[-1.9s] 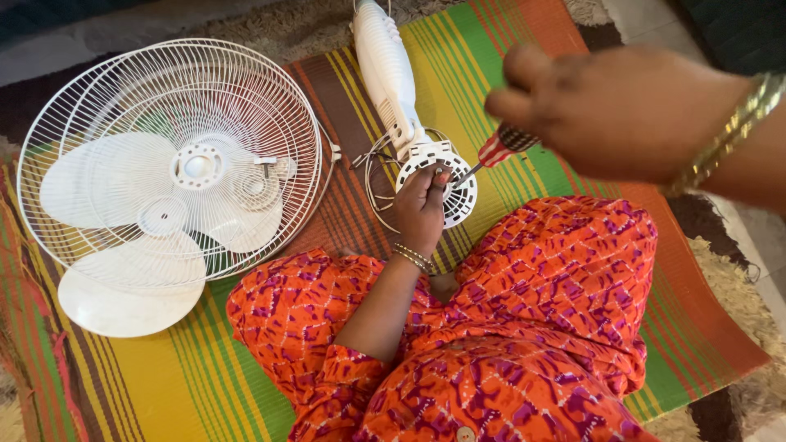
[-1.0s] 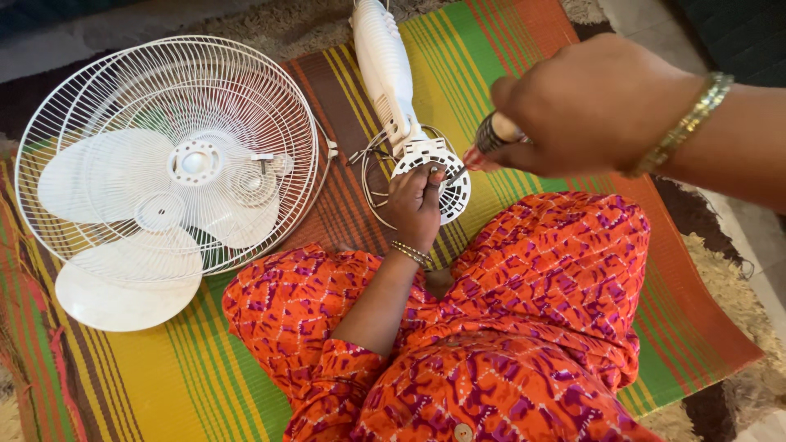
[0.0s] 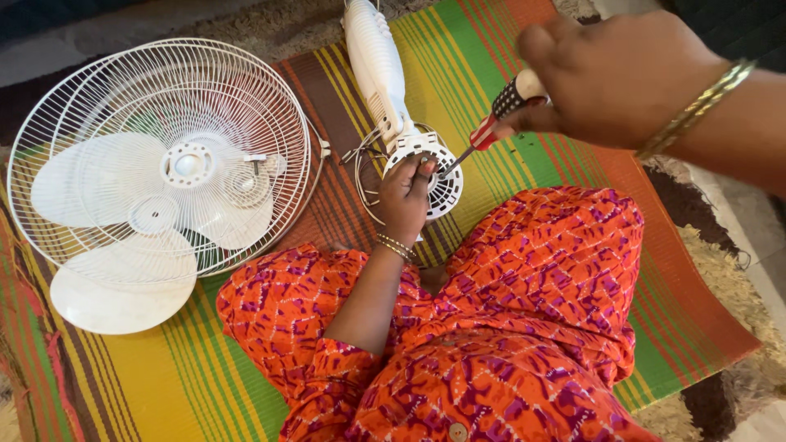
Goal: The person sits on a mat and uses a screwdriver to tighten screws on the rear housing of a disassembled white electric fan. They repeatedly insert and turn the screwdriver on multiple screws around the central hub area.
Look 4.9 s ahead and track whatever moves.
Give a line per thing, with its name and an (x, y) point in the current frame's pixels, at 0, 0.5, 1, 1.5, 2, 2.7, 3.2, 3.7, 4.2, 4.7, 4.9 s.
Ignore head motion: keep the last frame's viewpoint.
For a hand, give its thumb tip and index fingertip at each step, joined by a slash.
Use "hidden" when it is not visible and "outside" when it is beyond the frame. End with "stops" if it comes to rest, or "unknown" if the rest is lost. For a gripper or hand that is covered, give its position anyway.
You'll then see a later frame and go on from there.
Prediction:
screwdriver with stars-and-stripes handle: (488, 133) (472, 144) (471, 137) (472, 135) (484, 135) (493, 139) (486, 153) (503, 125) (483, 186) (484, 171) (489, 159)
left hand: (432, 162)/(433, 161) (434, 162)/(434, 160) (425, 165)/(427, 161) (434, 169)/(429, 155) (435, 175)/(434, 167) (422, 177)/(419, 164) (367, 154)/(352, 137) (375, 153)/(374, 147) (395, 157)/(388, 149) stops
right hand: (511, 132)/(549, 60) (488, 150)/(529, 115) (505, 140)/(505, 106) (511, 130)/(486, 112) (529, 127)/(495, 88) (530, 140)/(508, 109) (501, 170)/(485, 104) (512, 115)/(556, 86) (487, 188)/(548, 165) (497, 162)/(557, 136) (494, 132)/(563, 118)

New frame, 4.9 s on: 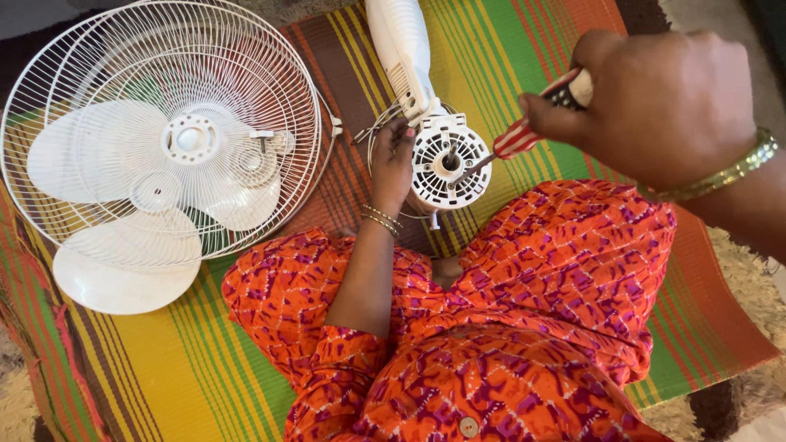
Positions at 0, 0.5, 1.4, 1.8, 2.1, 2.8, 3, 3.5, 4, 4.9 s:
screwdriver with stars-and-stripes handle: (516, 139) (496, 142) (512, 149) (525, 161) (489, 163) (537, 172) (564, 194) (702, 136) (628, 125) (623, 117)
white fan body with motor housing: (416, 102) (419, 105) (424, 99) (423, 100) (420, 101) (418, 106) (410, 105) (429, 113) (414, 116) (428, 142)
left hand: (411, 131)/(406, 120) (411, 132)/(408, 124) (480, 189)/(460, 148) (470, 170)/(468, 130) (477, 195)/(474, 155) (472, 155)/(470, 134) (438, 172)/(447, 161) (441, 188)/(434, 163) (420, 142)/(427, 140) (470, 201)/(470, 218)
right hand: (524, 108)/(607, 95) (542, 137)/(511, 111) (458, 152)/(523, 110) (477, 160)/(468, 118) (416, 169)/(443, 124) (443, 153)/(487, 100) (459, 177)/(492, 100) (662, 91)/(739, 48) (659, 107)/(647, 112) (560, 110)/(569, 90)

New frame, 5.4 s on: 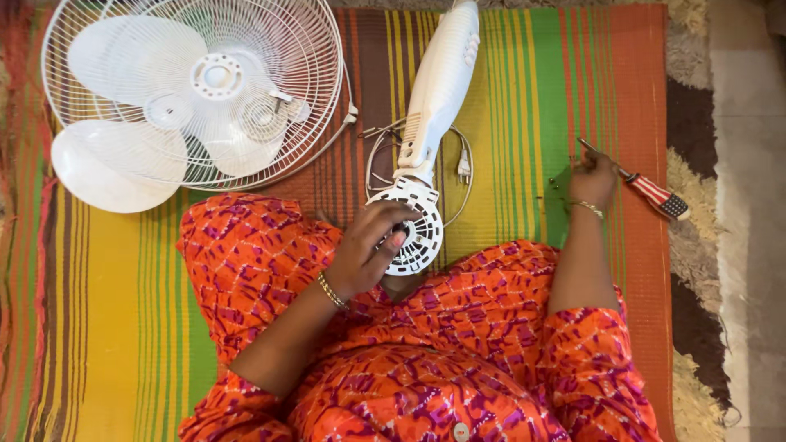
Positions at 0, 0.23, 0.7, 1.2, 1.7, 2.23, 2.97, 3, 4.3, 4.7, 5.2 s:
small dark screw: hidden hidden (555, 195) (418, 231) (417, 231) (413, 226) hidden hidden (399, 218) stops
left hand: (398, 233)/(414, 215) (385, 223)/(395, 207) (416, 243)/(415, 231) (409, 254)/(407, 242) (399, 239)/(407, 226) (398, 244)/(404, 240) (401, 235)/(404, 230) stops
right hand: (582, 161)/(588, 149) (552, 192)/(568, 185) (564, 190)/(572, 184) (429, 233)/(432, 228) (423, 222)/(429, 220) (424, 229)/(424, 222) (411, 230)/(412, 226) (412, 230)/(413, 226) (407, 224)/(406, 214) (411, 223)/(416, 217) (413, 217)/(412, 210)

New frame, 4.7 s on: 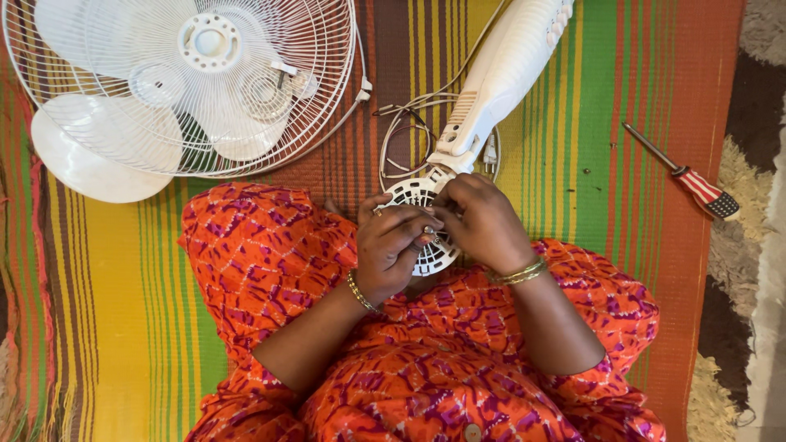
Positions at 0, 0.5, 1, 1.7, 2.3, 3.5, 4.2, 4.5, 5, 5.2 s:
screwdriver with stars-and-stripes handle: (686, 176) (686, 176) (686, 176) (686, 176) (699, 160) (531, 259) (472, 277) (441, 278) (463, 260) (410, 337)
white fan body with motor housing: (467, 124) (466, 122) (465, 123) (469, 122) (488, 118) (469, 130) (469, 129) (467, 128) (469, 120) (472, 117)
left hand: (432, 235)/(437, 226) (433, 232)/(437, 224) (434, 231)/(438, 223) (434, 230)/(439, 223) (438, 220)/(443, 214) (431, 206)/(436, 194) stops
right hand: (439, 211)/(445, 204) (443, 205)/(442, 198) (449, 211)/(442, 201) (446, 198)/(445, 192) (742, 154)/(776, 193) (596, 239)/(698, 273) (503, 240)/(531, 254) (451, 212)/(467, 223) (443, 234)/(505, 208) (387, 330)/(427, 267)

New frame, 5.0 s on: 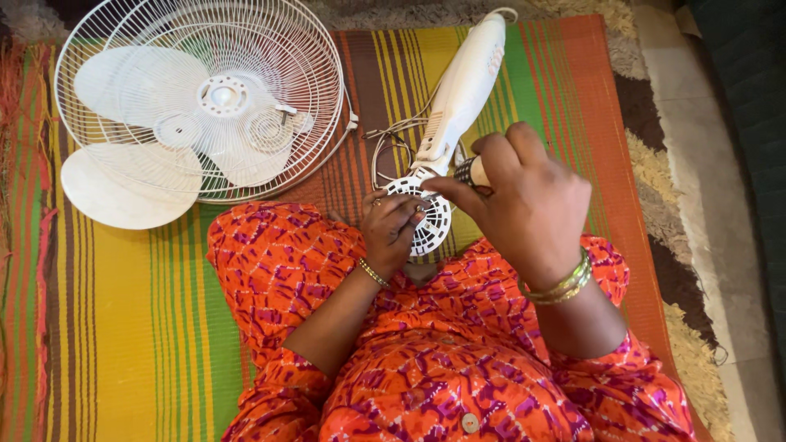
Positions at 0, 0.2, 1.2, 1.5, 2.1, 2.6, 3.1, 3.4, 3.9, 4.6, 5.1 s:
screwdriver with stars-and-stripes handle: (464, 174) (447, 178) (432, 181) (435, 173) (439, 168) (471, 162) (496, 163) (494, 168) (496, 167) (471, 174) (508, 172)
white fan body with motor housing: (438, 139) (440, 136) (439, 129) (437, 130) (443, 131) (460, 127) (466, 136) (470, 139) (474, 147) (480, 176) (480, 176)
left hand: (421, 212)/(424, 204) (421, 212)/(425, 204) (426, 212)/(428, 204) (426, 211)/(428, 200) (426, 214)/(427, 203) (427, 213)/(429, 204) (427, 213)/(430, 204) (427, 212)/(430, 202) (431, 211)/(433, 203) (475, 174)/(462, 142) (501, 182)/(500, 129)
right hand: (442, 184)/(483, 153) (419, 236)/(442, 174) (439, 202)/(438, 136) (428, 186)/(459, 145) (440, 185)/(455, 129) (446, 186)/(447, 141) (461, 178)/(470, 128) (466, 157)/(501, 123) (462, 155)/(500, 118) (428, 182)/(476, 144) (484, 175)/(527, 140)

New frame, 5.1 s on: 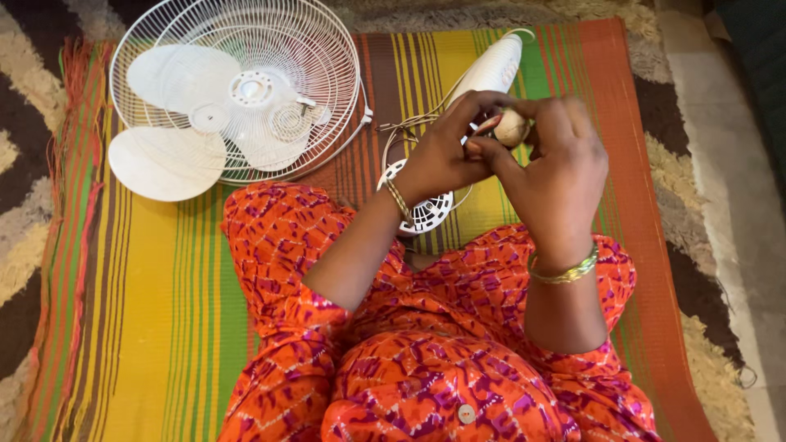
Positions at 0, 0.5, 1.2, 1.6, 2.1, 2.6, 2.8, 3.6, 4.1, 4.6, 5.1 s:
screwdriver with stars-and-stripes handle: (488, 128) (473, 168) (459, 156) (452, 141) (440, 147) (452, 149) (451, 127) (461, 126) (459, 128) (458, 114) (463, 113)
white fan body with motor housing: (454, 113) (454, 113) (454, 113) (428, 115) (408, 103) (425, 95) (430, 91) (438, 104) (438, 100) (443, 101) (446, 101)
left hand: (497, 163)/(496, 110) (485, 200)/(502, 130) (468, 184)/(462, 130) (462, 170)/(455, 126) (455, 182)/(461, 141) (466, 188)/(470, 145) (463, 173)/(470, 132) (428, 182)/(433, 174) stops
right hand: (476, 146)/(514, 113) (478, 183)/(493, 156) (441, 170)/(488, 119) (451, 118)/(477, 92) (444, 135)/(490, 117) (455, 135)/(508, 127) (474, 154)/(479, 113) (472, 130)/(504, 100) (483, 131)/(491, 95) (485, 130)/(474, 91) (476, 118)/(475, 84)

